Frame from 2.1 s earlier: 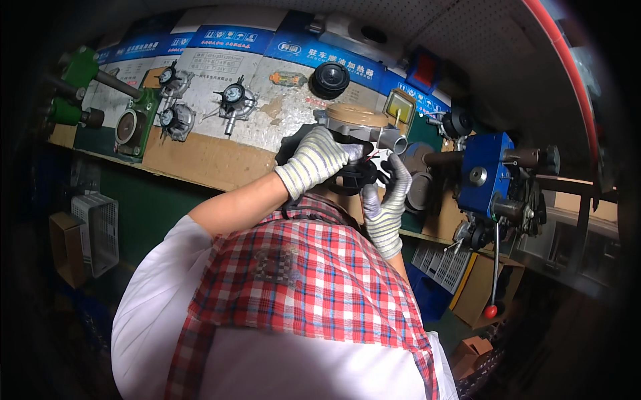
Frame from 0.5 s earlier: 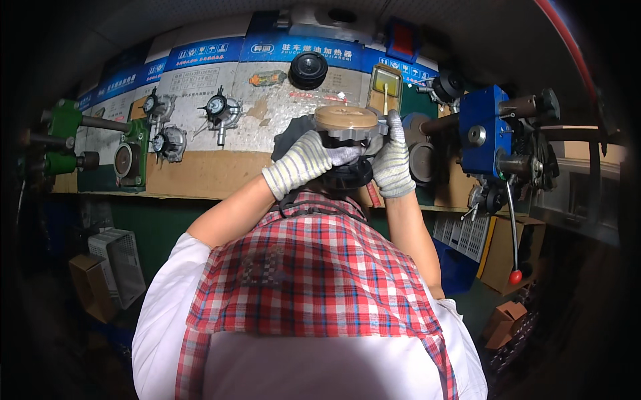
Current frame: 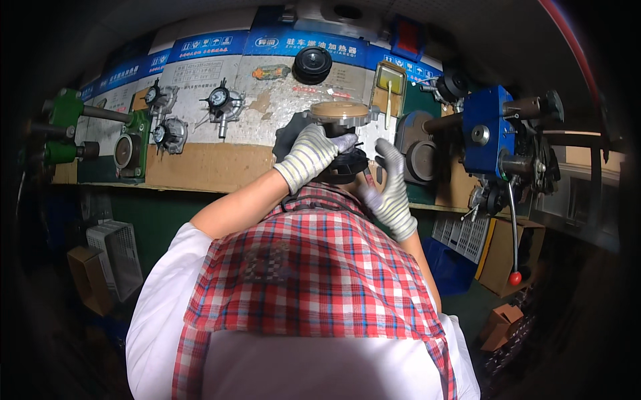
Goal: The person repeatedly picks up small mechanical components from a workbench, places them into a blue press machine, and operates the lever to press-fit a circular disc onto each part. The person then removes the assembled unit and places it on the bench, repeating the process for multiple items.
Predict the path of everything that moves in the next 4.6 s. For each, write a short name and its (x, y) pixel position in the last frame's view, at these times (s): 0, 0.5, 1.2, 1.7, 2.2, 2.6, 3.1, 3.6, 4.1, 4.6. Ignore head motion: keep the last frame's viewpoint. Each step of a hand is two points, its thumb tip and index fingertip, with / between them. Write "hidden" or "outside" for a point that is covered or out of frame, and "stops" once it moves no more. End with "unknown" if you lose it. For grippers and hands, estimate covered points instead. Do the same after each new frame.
blower assembly with black impeller: (340, 139) (412, 190) (467, 186) stops
metal blower motor housing: (224, 103) (224, 103) (224, 103) (227, 102) (304, 142) (313, 152) (327, 123) (335, 119) (314, 129) (277, 119)
dark gray cloth: (290, 136) (290, 136) (290, 136) (303, 143) (368, 167) stops
thin pale oil brush: (389, 104) (389, 104) (389, 104) (389, 104) (389, 104) (392, 94) (368, 86) (362, 100) (393, 97) (393, 101)
left hand: (357, 138)/(348, 131) (396, 152)/(399, 174) (246, 126)/(227, 114) (237, 101)/(216, 92) (312, 155)/(293, 125) (308, 166)/(308, 134) (337, 133)/(337, 129) (346, 132)/(344, 132) (323, 138)/(319, 122) (286, 132)/(287, 126)
right hand: (360, 183)/(377, 144) (427, 196)/(429, 188) (478, 193)/(473, 193) (319, 167)/(316, 143) (371, 177)/(373, 160) (387, 104)/(396, 109) (387, 103)/(379, 89) (377, 112)/(370, 101) (395, 104)/(399, 109) (311, 70)/(307, 56)

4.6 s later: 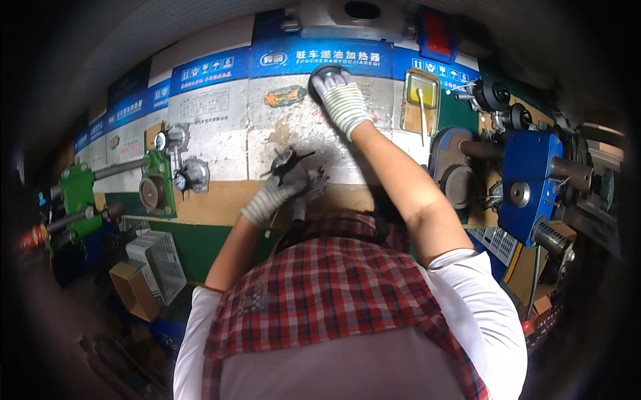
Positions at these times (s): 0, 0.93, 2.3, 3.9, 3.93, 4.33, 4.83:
metal blower motor housing: (295, 176) (417, 211) (457, 158) (464, 194) (463, 193) (463, 193) (462, 203)
black impeller disc: (329, 83) (439, 211) (466, 151) hidden hidden hidden hidden
press lever with red knob: (534, 287) (534, 287) (534, 287) (508, 234) (508, 231) (503, 220) (484, 194)
left hand: (307, 185)/(309, 171) (414, 213)/(408, 190) (449, 176)/(452, 144) (474, 191)/(478, 157) (474, 191)/(478, 157) (470, 194)/(472, 159) (462, 193)/(456, 158)
right hand: (325, 94)/(318, 78) (467, 194)/(452, 185) (469, 157)/(474, 149) (494, 251)/(504, 241) (492, 248)/(503, 239) (491, 236)/(486, 237) (475, 202)/(478, 198)

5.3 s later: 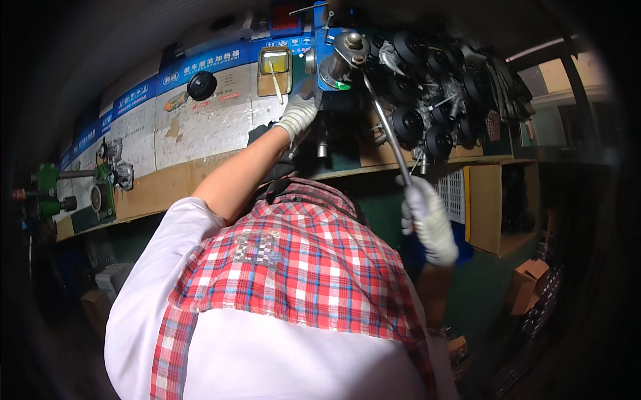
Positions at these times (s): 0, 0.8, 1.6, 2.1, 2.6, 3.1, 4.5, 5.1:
metal blower motor housing: (322, 125) (209, 107) (159, 128) (143, 123) (151, 127) (150, 129) (174, 134) (197, 153)
black impeller disc: hidden (215, 148) (170, 154) (152, 153) (161, 152) (160, 153) (185, 159) hidden
press lever with red knob: (391, 138) (415, 156) stops
left hand: (322, 96)/(315, 95) (179, 136)/(193, 126) (156, 139)/(176, 119) (120, 155)/(151, 139) (149, 133)/(155, 125) (151, 133)/(155, 132) (128, 127)/(146, 127) (180, 135)/(186, 140)
right hand: (411, 186)/(398, 184) (211, 168)/(236, 119) (186, 155)/(165, 152) (159, 164)/(168, 125) (160, 172)/(178, 118) (167, 144)/(186, 118) (176, 137)/(178, 121) (201, 119)/(216, 132)

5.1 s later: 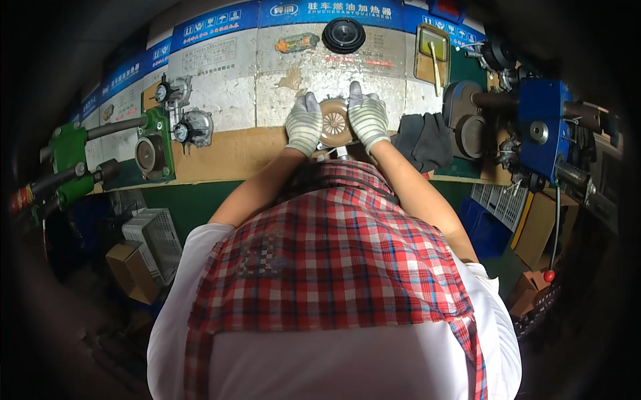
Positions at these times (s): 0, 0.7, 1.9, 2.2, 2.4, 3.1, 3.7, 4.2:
metal blower motor housing: (335, 123) (338, 121) (297, 78) (278, 87) (259, 94) (264, 26) stops
metal blower motor housing: (192, 129) (192, 129) (192, 129) (192, 129) (192, 129) (256, 116) (330, 125) (354, 104)
black impeller disc: hidden hidden (322, 127) (304, 125) (280, 115) (260, 16) stops
thin pale oil brush: (436, 68) (436, 68) (436, 68) (436, 68) (436, 68) (436, 68) (441, 60) (394, 72)
left hand: (311, 94)/(308, 99) (321, 97)/(318, 96) (304, 100)/(302, 73) (278, 98)/(287, 82) (246, 98)/(273, 89) (269, 119)/(256, 110) (333, 128)/(323, 102) (371, 111)/(359, 95)
right hand: (353, 85)/(356, 101) (345, 94)/(353, 104) (365, 108)/(381, 70) (321, 155)/(335, 80) (292, 116)/(299, 71) (397, 44)/(404, 42) (434, 70)/(440, 79) (422, 95)/(415, 76)

